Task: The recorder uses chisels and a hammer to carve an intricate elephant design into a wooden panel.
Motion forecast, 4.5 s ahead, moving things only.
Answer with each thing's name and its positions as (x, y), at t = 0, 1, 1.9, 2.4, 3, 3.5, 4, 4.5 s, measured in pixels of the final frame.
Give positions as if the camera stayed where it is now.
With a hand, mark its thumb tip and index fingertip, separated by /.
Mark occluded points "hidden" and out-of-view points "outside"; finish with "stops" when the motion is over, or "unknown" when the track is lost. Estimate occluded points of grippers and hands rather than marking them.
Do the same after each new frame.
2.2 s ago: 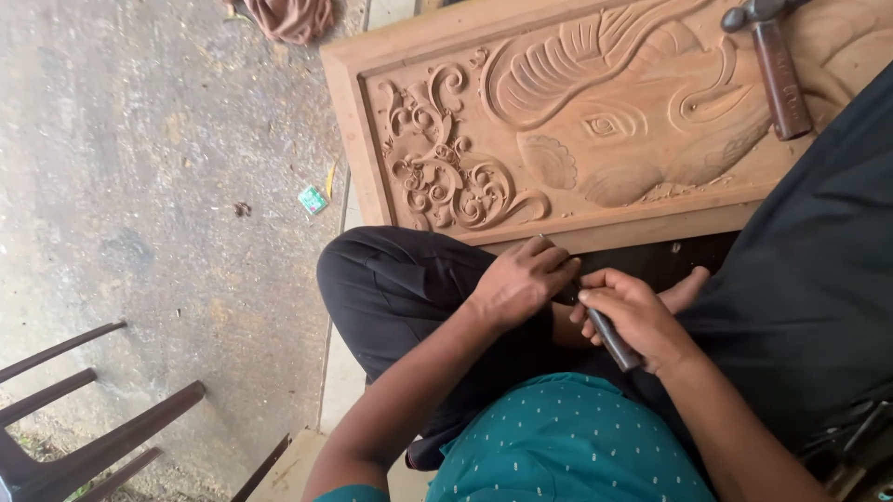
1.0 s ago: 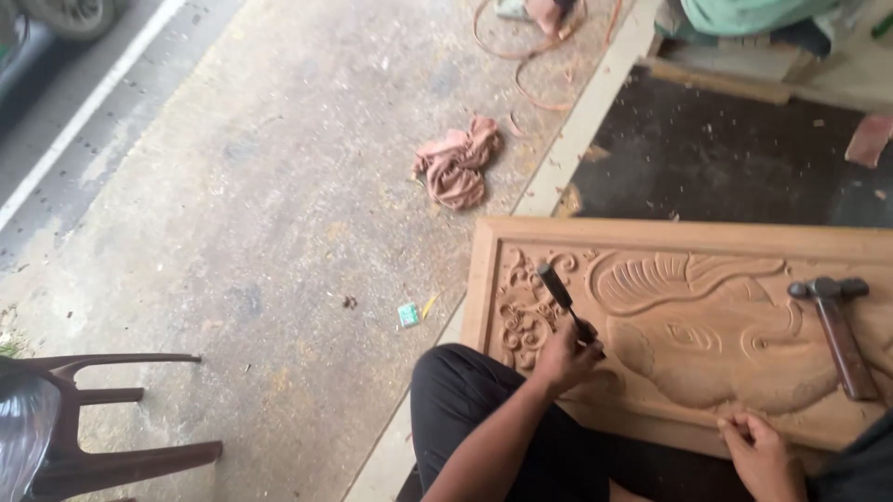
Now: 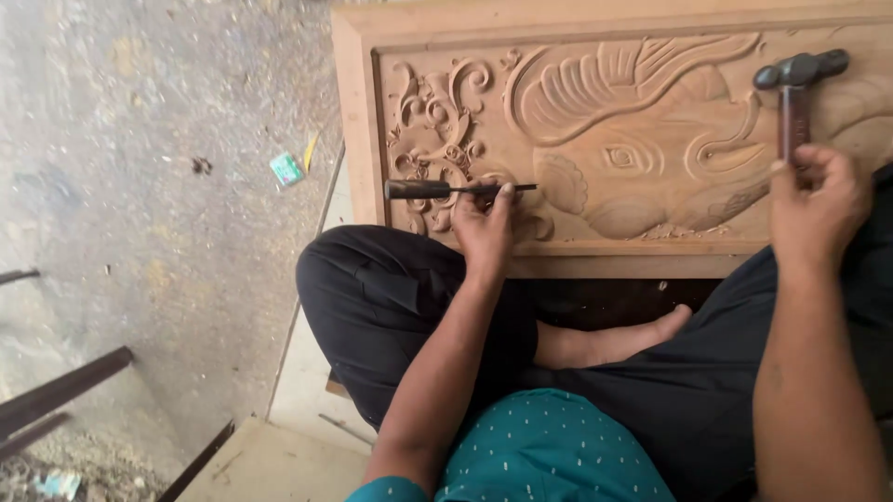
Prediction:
wood-handled steel chisel: (458, 190) (593, 270) (589, 268) (591, 266) (596, 267) (593, 277) (599, 273) (602, 269)
ball-peen hammer: (795, 112) (747, 282) (727, 275) (717, 288) (679, 319) (680, 324) (676, 336) (683, 325)
left hand: (505, 187)/(496, 182) (606, 312)/(619, 293) (599, 316)/(600, 300) (602, 312)/(602, 299) (611, 314)/(606, 297) (602, 325)/(602, 308) (613, 324)/(610, 306) (623, 318)/(619, 302)
right hand: (781, 180)/(797, 171) (698, 324)/(690, 319) (664, 336)/(668, 334) (654, 344)/(661, 344) (610, 359)/(637, 359) (608, 367)/(628, 361) (616, 365)/(631, 373) (619, 360)/(627, 363)

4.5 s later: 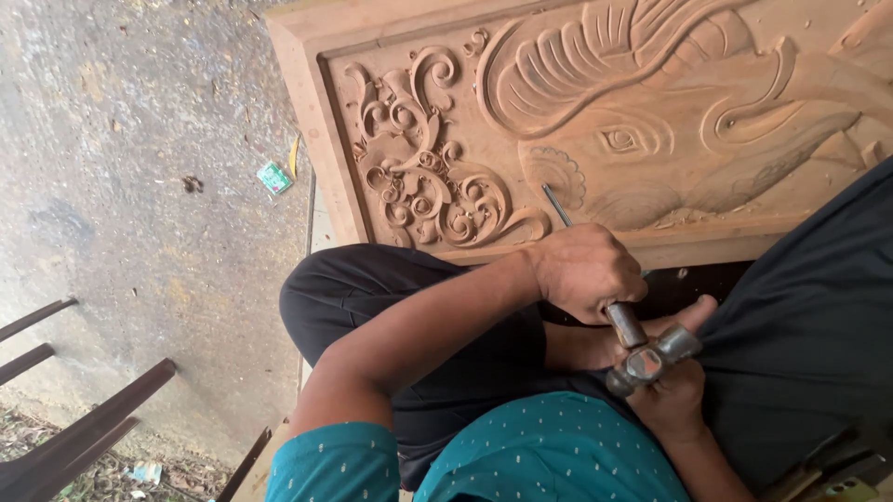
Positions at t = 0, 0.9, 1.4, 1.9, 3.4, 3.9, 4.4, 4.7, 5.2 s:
wood-handled steel chisel: (592, 265) (597, 259) (602, 256) (605, 249) (617, 234) (616, 237) (616, 231) stops
ball-peen hammer: (659, 372) (670, 357) (672, 352) (678, 345) (688, 325) (694, 320) (704, 310) (708, 306) (713, 297)
left hand: (617, 319)/(612, 301) (626, 306)/(623, 289) (632, 302)/(631, 283) (638, 291)/(641, 273) (655, 264)/(648, 246) (661, 261)/(651, 243) (664, 258)/(655, 237) (665, 249)/(653, 231) (666, 240)/(650, 221)
right hand: (619, 359)/(628, 361) (623, 343)/(629, 357) (628, 342)/(637, 354) (632, 335)/(638, 345) (643, 318)/(651, 339) (646, 313)/(657, 320) (654, 307)/(669, 315) (658, 302)/(668, 320) (658, 295)/(674, 303)

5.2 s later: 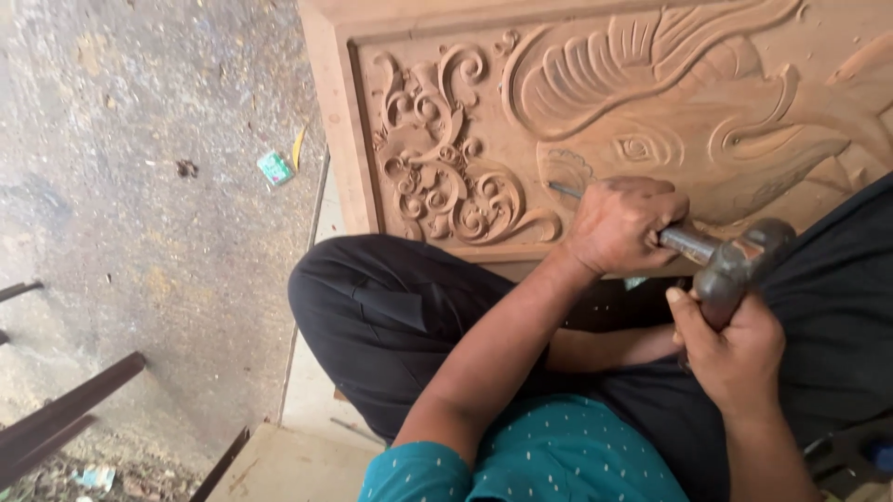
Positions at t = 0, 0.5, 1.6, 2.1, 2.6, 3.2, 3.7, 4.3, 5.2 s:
wood-handled steel chisel: (636, 223) (638, 221) (623, 208) (617, 202) (616, 197) (427, 137) (447, 142) (510, 113) (503, 119)
ball-peen hammer: (728, 293) (732, 293) (713, 269) (709, 255) (710, 248) (736, 232) (717, 200) (725, 195) (594, 127)
left hand: (686, 237)/(673, 218) (680, 232)/(670, 212) (668, 222)/(651, 202) (665, 205)/(641, 193) (661, 202)/(641, 187) (464, 91)/(457, 117) (472, 143)/(460, 153) (539, 156)/(533, 129) (546, 161)/(534, 142)
right hand: (674, 290)/(690, 298) (677, 292)/(692, 297) (662, 277)/(700, 233) (657, 264)/(689, 217) (657, 262)/(688, 210) (686, 241)/(702, 235) (679, 212)/(717, 177) (666, 224)/(675, 207) (610, 169)/(626, 111)

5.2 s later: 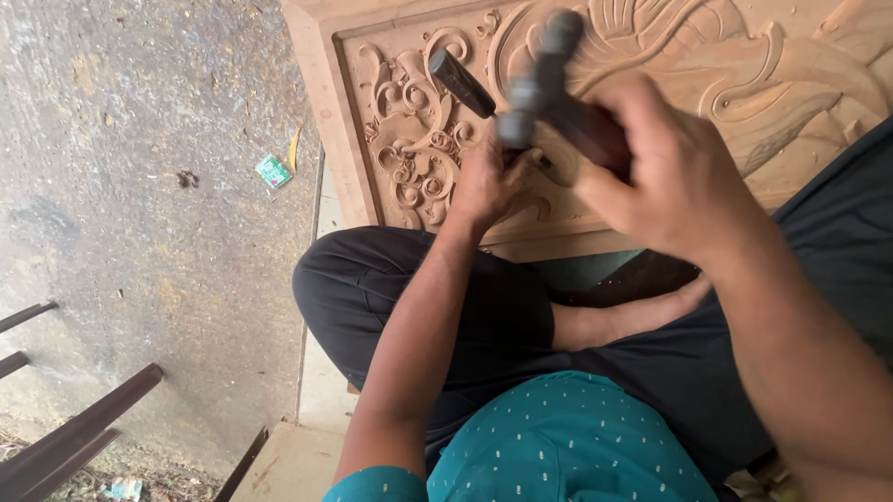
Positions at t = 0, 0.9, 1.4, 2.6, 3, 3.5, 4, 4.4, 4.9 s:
wood-handled steel chisel: (494, 114) (495, 117) (506, 116) (524, 115) (531, 120) (536, 122) (546, 132) (550, 130) (552, 154)
ball-peen hammer: (575, 120) (464, 58) (483, 46) (541, 30) (560, 53) (580, 67) (607, 88) (623, 93) (638, 129)
left hand: (537, 154)/(525, 136) (532, 153)/(520, 129) (533, 157)/(524, 134) (533, 161)/(531, 140) (534, 164)/(533, 140) (530, 169)/(535, 144) (530, 169)/(542, 143) (529, 171)/(540, 151) (531, 173)/(546, 157)
right hand: (591, 159)/(604, 103) (515, 70)/(509, 28) (520, 65)/(528, 38) (563, 66)/(566, 31) (594, 79)/(599, 51) (608, 103)/(602, 38) (633, 118)/(653, 88) (635, 129)/(655, 103) (648, 163)/(668, 153)

